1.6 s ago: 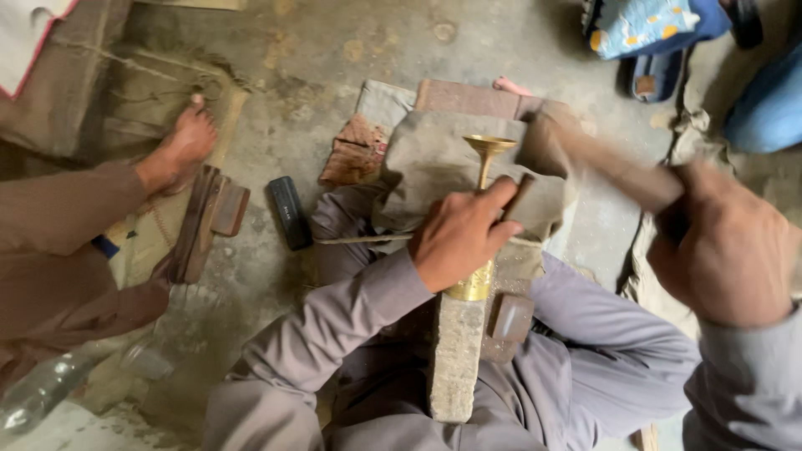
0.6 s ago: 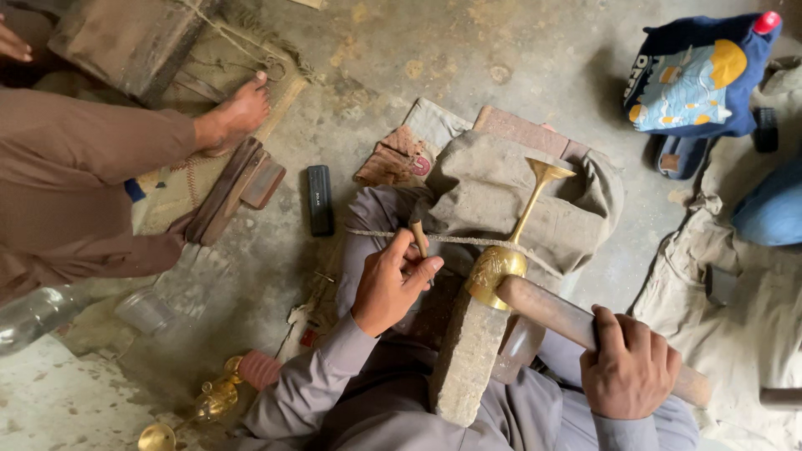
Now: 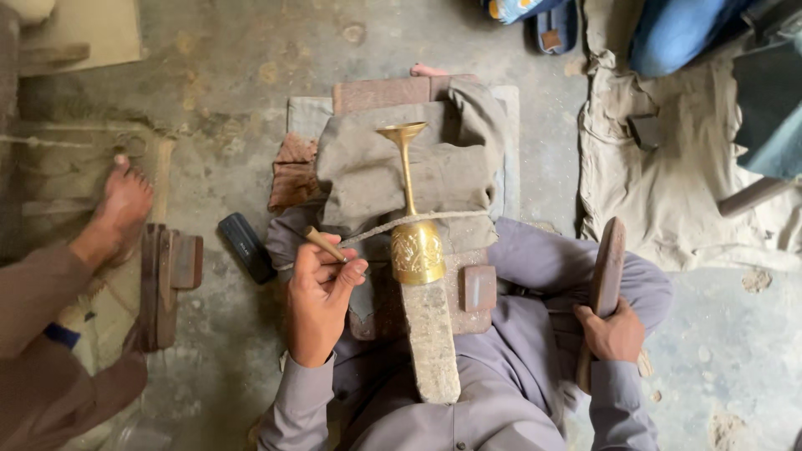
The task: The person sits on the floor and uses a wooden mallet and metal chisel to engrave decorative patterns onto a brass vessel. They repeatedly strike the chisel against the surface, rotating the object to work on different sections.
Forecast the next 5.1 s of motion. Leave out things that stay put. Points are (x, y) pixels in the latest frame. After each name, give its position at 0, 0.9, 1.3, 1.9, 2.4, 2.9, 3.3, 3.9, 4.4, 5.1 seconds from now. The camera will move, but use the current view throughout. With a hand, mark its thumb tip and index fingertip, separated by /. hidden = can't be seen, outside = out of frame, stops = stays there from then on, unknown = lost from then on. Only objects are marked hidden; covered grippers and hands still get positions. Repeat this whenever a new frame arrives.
wooden mallet stick: (601, 298) (604, 279) (543, 173) (451, 150) (443, 157) (481, 96) (470, 156) (448, 131) (498, 183) (450, 112)
metal chisel: (328, 246) (393, 207) (406, 218) (407, 212) (409, 214) (409, 213) (410, 212) (407, 214) (406, 220) (383, 189)
left hand: (359, 261)/(338, 241) (412, 224)/(401, 185) (423, 235)/(418, 215) (423, 231)/(412, 221) (422, 230)/(413, 222) (424, 236)/(419, 219) (424, 229)/(421, 214) (422, 232)/(415, 221) (415, 235)/(413, 227) (403, 205)/(389, 188)
right hand: (578, 305)/(603, 298) (574, 294)/(591, 278) (539, 231)/(560, 183) (517, 158)/(503, 128) (522, 164)/(508, 135) (508, 159)/(502, 124) (522, 153)/(512, 130) (512, 181)/(508, 150) (543, 186)/(538, 164) (506, 140)/(497, 103)

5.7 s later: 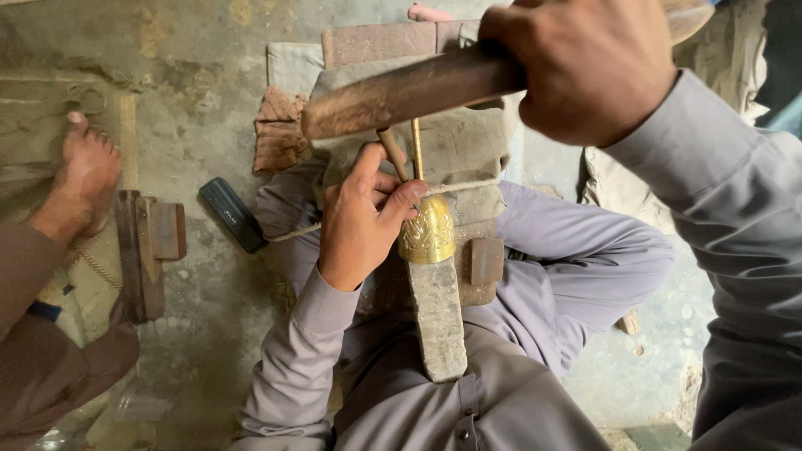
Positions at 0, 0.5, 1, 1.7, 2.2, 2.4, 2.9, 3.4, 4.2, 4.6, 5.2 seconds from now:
wooden mallet stick: (482, 73) (523, 65) (521, 86) (445, 34) (424, 53) (460, 84) (496, 102) (446, 75) (488, 112) (454, 45) (507, 114)
metal chisel: (397, 160) (399, 158) (402, 167) (400, 166) (398, 165) (399, 166) (405, 174) (403, 171) (407, 181) stops
left hand: (422, 182)/(400, 164) (425, 180)/(402, 164) (425, 182)/(399, 172) (428, 187)/(399, 178) (423, 185)/(398, 175) (425, 185)/(400, 173) (426, 187)/(407, 172) (427, 190)/(406, 174) (431, 198)/(414, 179) stops
right hand: (528, 65)/(491, 48) (561, 52)/(536, 37) (564, 77)/(529, 49) (545, 71)/(526, 47) (532, 80)/(512, 42) (533, 87)/(512, 57) (543, 90)/(525, 67) (539, 99)/(517, 62) (540, 102)/(519, 67) (532, 92)/(506, 57) (543, 108)/(528, 77)

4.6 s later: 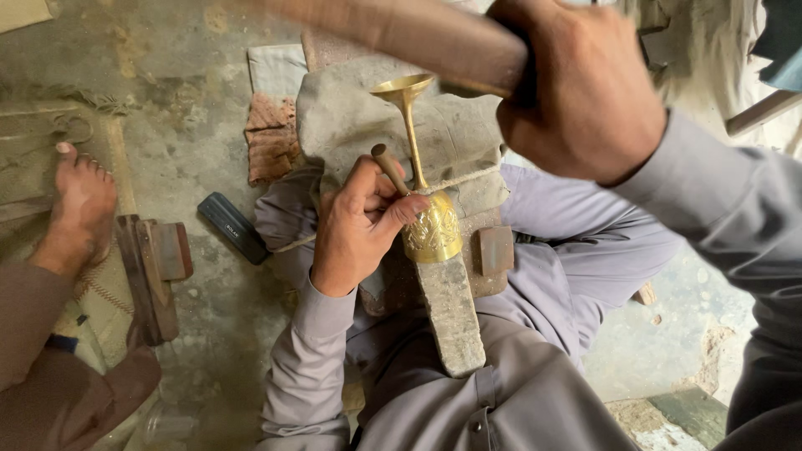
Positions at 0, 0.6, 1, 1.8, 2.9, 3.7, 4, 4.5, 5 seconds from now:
wooden mallet stick: (432, 35) (496, 103) (505, 116) (599, 53) (620, 68) (598, 108) (597, 92) (591, 106) (621, 199)
metal chisel: (395, 177) (399, 180) (404, 187) (419, 180) (424, 175) (429, 174) (430, 173) (431, 174) (388, 195)
left hand: (424, 198)/(400, 181) (425, 197)/(404, 180) (423, 197)/(405, 188) (437, 210)/(425, 185) (442, 208)/(429, 180) (442, 205)/(433, 176) (442, 203)/(435, 177) (443, 203)/(434, 177) (407, 209)/(399, 194)
right hand: (520, 78)/(489, 43) (533, 93)/(516, 61) (539, 109)/(528, 80) (587, 122)/(602, 52) (611, 132)/(610, 63) (629, 119)/(611, 78) (621, 121)/(610, 71) (639, 137)/(633, 83) (646, 216)/(654, 179)

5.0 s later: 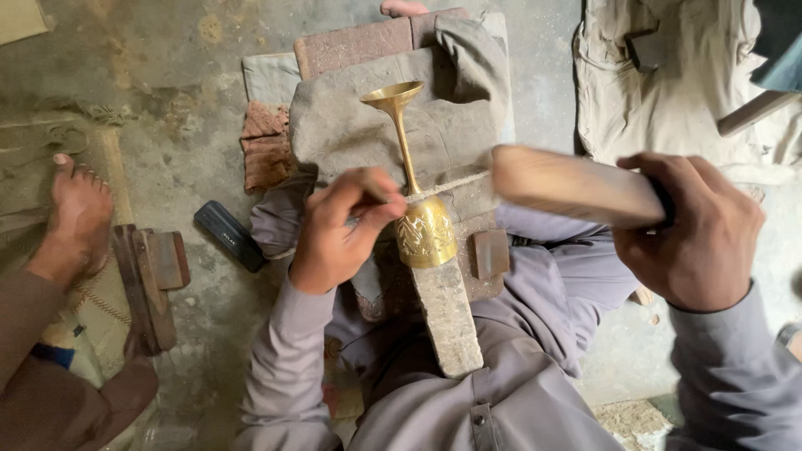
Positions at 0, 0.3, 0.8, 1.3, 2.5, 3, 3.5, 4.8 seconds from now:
wooden mallet stick: (608, 194) (638, 241) (629, 238) (646, 120) (582, 64) (581, 64) (572, 65) (581, 84)
metal chisel: (378, 195) (277, 246) (391, 187) (430, 164) (412, 159) stops
left hand: (398, 208)/(390, 194) (302, 250)/(292, 237) (419, 199)/(392, 170) (450, 175)/(421, 163) (437, 165)/(412, 157) (436, 165)/(414, 156) (438, 166)/(415, 159) (440, 171)/(418, 149)
right hand: (633, 211)/(639, 174) (610, 260)/(632, 255) (601, 257)/(608, 258) (628, 173)/(670, 124) (611, 69)/(573, 16) (614, 75)/(564, 28) (609, 74)/(564, 23) (619, 76)/(582, 25)

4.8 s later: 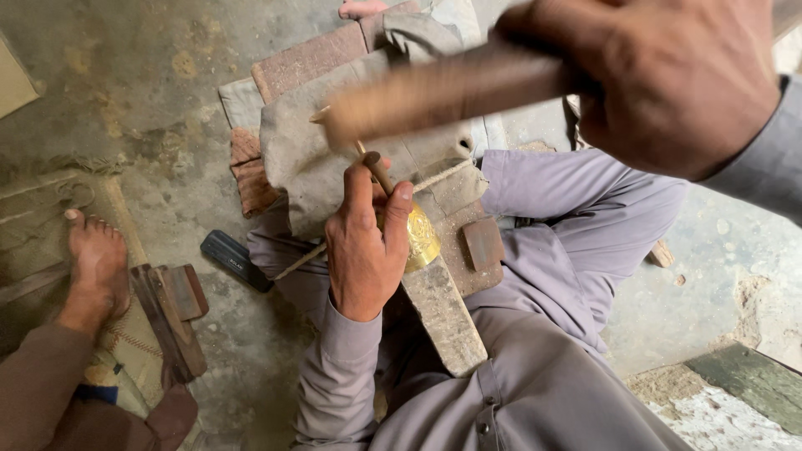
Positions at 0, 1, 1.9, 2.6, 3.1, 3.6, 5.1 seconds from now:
wooden mallet stick: (533, 73) (485, 63) (500, 85) (536, 114) (557, 105) (465, 55) (460, 2)
metal chisel: (382, 179) (385, 183) (386, 188) (396, 190) (356, 186) (361, 184) (365, 177)
left hand: (406, 184)/(384, 163) (402, 190)/(387, 168) (400, 199)/(388, 181) (416, 191)/(396, 196) (378, 184)/(359, 182) (387, 183)/(365, 189) (386, 181)/(365, 178)
right hand: (572, 58)/(520, 11) (580, 83)/(549, 48) (569, 74)/(567, 47) (591, 108)/(564, 63) (619, 105)/(588, 53) (552, 62)/(495, 20) (485, 19)/(423, 4)

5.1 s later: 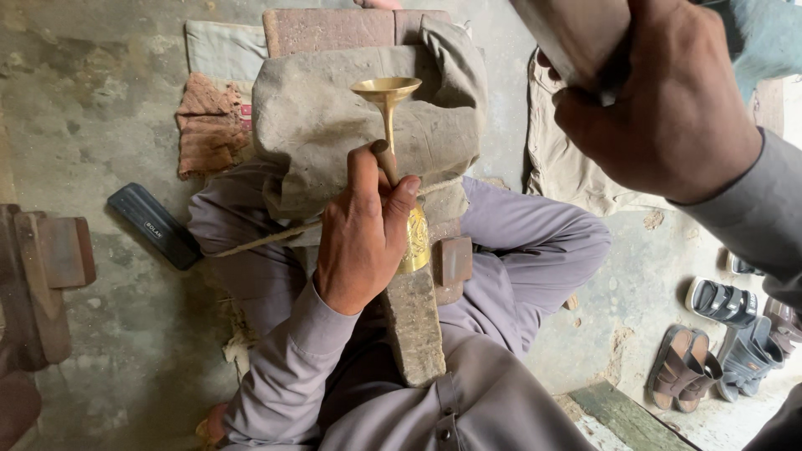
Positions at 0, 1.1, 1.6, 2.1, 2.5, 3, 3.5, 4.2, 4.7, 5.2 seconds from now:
wooden mallet stick: (579, 35) (531, 42) (517, 73) (518, 60) (554, 35) (481, 50) (499, 32) (473, 41) (504, 81) outside
metal chisel: (390, 168) (388, 168) (387, 167) (365, 161) (388, 171) (387, 168) (386, 169) (383, 166) (386, 168) (386, 158)
left hand: (414, 178)/(387, 169) (412, 178)/(387, 176) (410, 177)/(384, 159) (383, 164)/(367, 162) (412, 179)/(389, 175) (413, 177)/(390, 176) (412, 174)/(396, 175) (407, 175)/(396, 160) stops
right hand: (587, 58)/(548, 22) (588, 80)/(551, 27) (577, 87)/(559, 50) (590, 84)/(539, 7) (581, 63)/(584, 14) (559, 62)/(527, 40) (523, 70)/(509, 58) (530, 40)/(518, 40) (512, 45)/(505, 35) (520, 50)/(486, 7)

